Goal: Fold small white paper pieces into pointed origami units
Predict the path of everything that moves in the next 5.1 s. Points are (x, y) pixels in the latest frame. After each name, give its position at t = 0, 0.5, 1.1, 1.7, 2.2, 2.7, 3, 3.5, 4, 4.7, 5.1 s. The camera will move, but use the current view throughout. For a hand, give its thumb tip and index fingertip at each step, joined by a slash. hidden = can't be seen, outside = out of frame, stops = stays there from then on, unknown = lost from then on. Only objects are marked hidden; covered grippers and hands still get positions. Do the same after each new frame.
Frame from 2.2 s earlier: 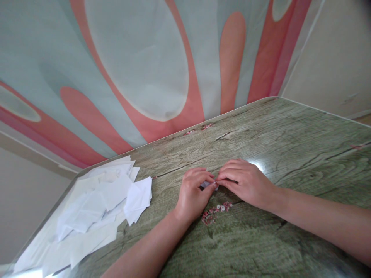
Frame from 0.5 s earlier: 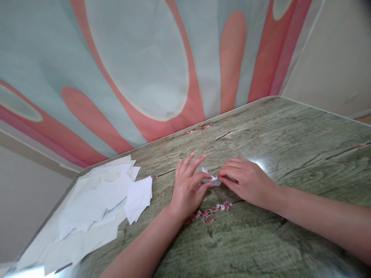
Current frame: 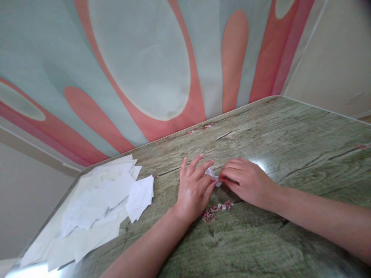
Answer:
left hand: (215, 183)/(218, 185) (205, 175)/(206, 178) (210, 178)/(209, 182) (216, 180)/(216, 184) (216, 181)/(216, 179) (214, 180)/(215, 183) (213, 179)/(215, 181) (212, 179)/(215, 180) (210, 180)/(215, 177) (208, 179)/(212, 180) (207, 179)/(209, 178)
right hand: (221, 179)/(223, 182) (222, 180)/(219, 180) (220, 178)/(218, 179) (221, 178)/(219, 180) (220, 179)/(221, 182) (220, 179)/(220, 182) (220, 179)/(221, 183) (220, 180)/(220, 183) (221, 179)/(222, 180) (227, 169)/(222, 171) (222, 181)/(219, 178)

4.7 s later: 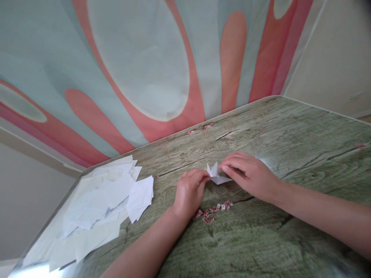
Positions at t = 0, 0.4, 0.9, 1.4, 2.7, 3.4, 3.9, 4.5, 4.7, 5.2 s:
left hand: (208, 179)/(211, 180) (206, 179)/(208, 178) (210, 179)/(208, 178) (215, 180)/(207, 168) (219, 180)/(220, 186) (219, 181)/(222, 187) (223, 185)/(220, 184) (218, 181)/(215, 173) (216, 180)/(212, 174) (213, 177)/(210, 179)
right hand: (226, 169)/(222, 171) (221, 181)/(219, 178) (220, 175)/(219, 176) (217, 177)/(219, 174) (217, 178)/(223, 183) (216, 179)/(222, 185) (218, 174)/(222, 177) (221, 178)/(212, 176) (218, 179)/(218, 180) (219, 175)/(218, 178)

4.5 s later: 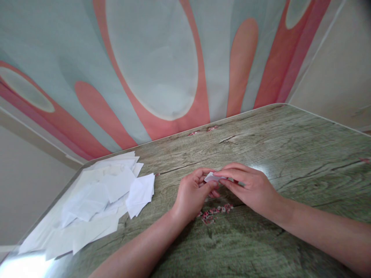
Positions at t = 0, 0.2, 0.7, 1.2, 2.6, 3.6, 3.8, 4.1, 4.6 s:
small folded white paper: (212, 178) (213, 177) (215, 178) (214, 173) (217, 179) (217, 184) (219, 185) stops
left hand: (221, 183)/(218, 175) (219, 181)/(215, 175) (216, 178)/(212, 180) (218, 178)/(213, 176) (220, 180)/(216, 181) (217, 179)/(217, 176) (216, 182)/(218, 180) (217, 183)/(217, 185) (216, 182)/(219, 179)
right hand: (224, 180)/(214, 177) (221, 181)/(220, 182) (222, 177)/(221, 180) (219, 179)/(218, 173) (221, 180)/(222, 185) (220, 184)/(221, 186) (221, 183)/(221, 185) stops

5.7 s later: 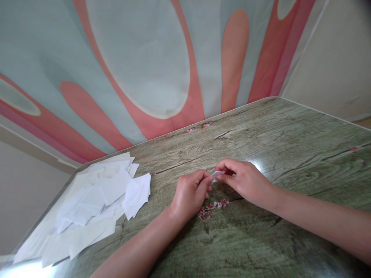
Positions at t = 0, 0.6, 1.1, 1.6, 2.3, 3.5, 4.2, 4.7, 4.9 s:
small folded white paper: (216, 176) (216, 176) (207, 182) (210, 179) (213, 180) (213, 178) (211, 174) (212, 172) (213, 177)
left hand: (212, 178)/(213, 187) (216, 180)/(216, 186) (207, 174)/(207, 173) (207, 175)/(209, 174) (212, 178)/(208, 176) (214, 177)/(212, 178) (217, 180)/(215, 179) (218, 178)/(208, 170) (210, 174)/(210, 174)
right hand: (216, 176)/(217, 177) (220, 174)/(217, 171) (217, 176)/(208, 178) (215, 177)/(210, 176) (216, 174)/(213, 176) stops

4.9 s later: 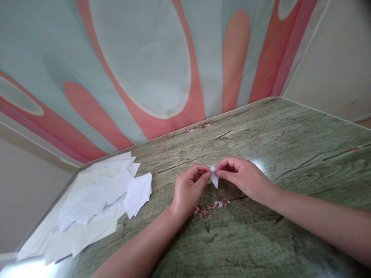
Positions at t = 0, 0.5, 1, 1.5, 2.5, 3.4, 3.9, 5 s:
small folded white paper: (214, 177) (214, 187) (214, 187) (214, 185) (215, 185) (216, 187) (215, 188) (217, 185)
left hand: (211, 174)/(211, 173) (211, 185)/(212, 186) (210, 185)/(210, 184) (209, 181)/(209, 184) (212, 183)/(209, 184) (210, 210)/(217, 192) (210, 214)/(217, 194) (216, 228)/(219, 193)
right hand: (216, 172)/(216, 174) (216, 182)/(218, 183) (215, 183)/(219, 184) (216, 181)/(221, 183) (219, 182)/(221, 181) (229, 187)/(213, 186) (237, 197)/(216, 187) (235, 192)/(222, 186)

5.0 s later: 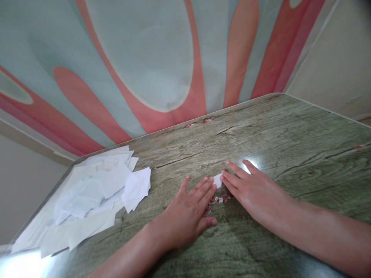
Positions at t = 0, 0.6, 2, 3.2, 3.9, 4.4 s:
small folded white paper: (218, 181) (216, 185) (208, 165) (213, 177) (212, 184) (213, 182)
left hand: (216, 223)/(220, 189) (215, 222)/(219, 189) (215, 173)/(219, 172) (207, 178)/(204, 177) (210, 189)/(214, 179) (210, 182)/(215, 182)
right hand: (236, 188)/(223, 182) (218, 204)/(214, 182) (228, 168)/(219, 164) (217, 183)/(213, 179) (221, 186)/(212, 185) (218, 183)/(213, 184)

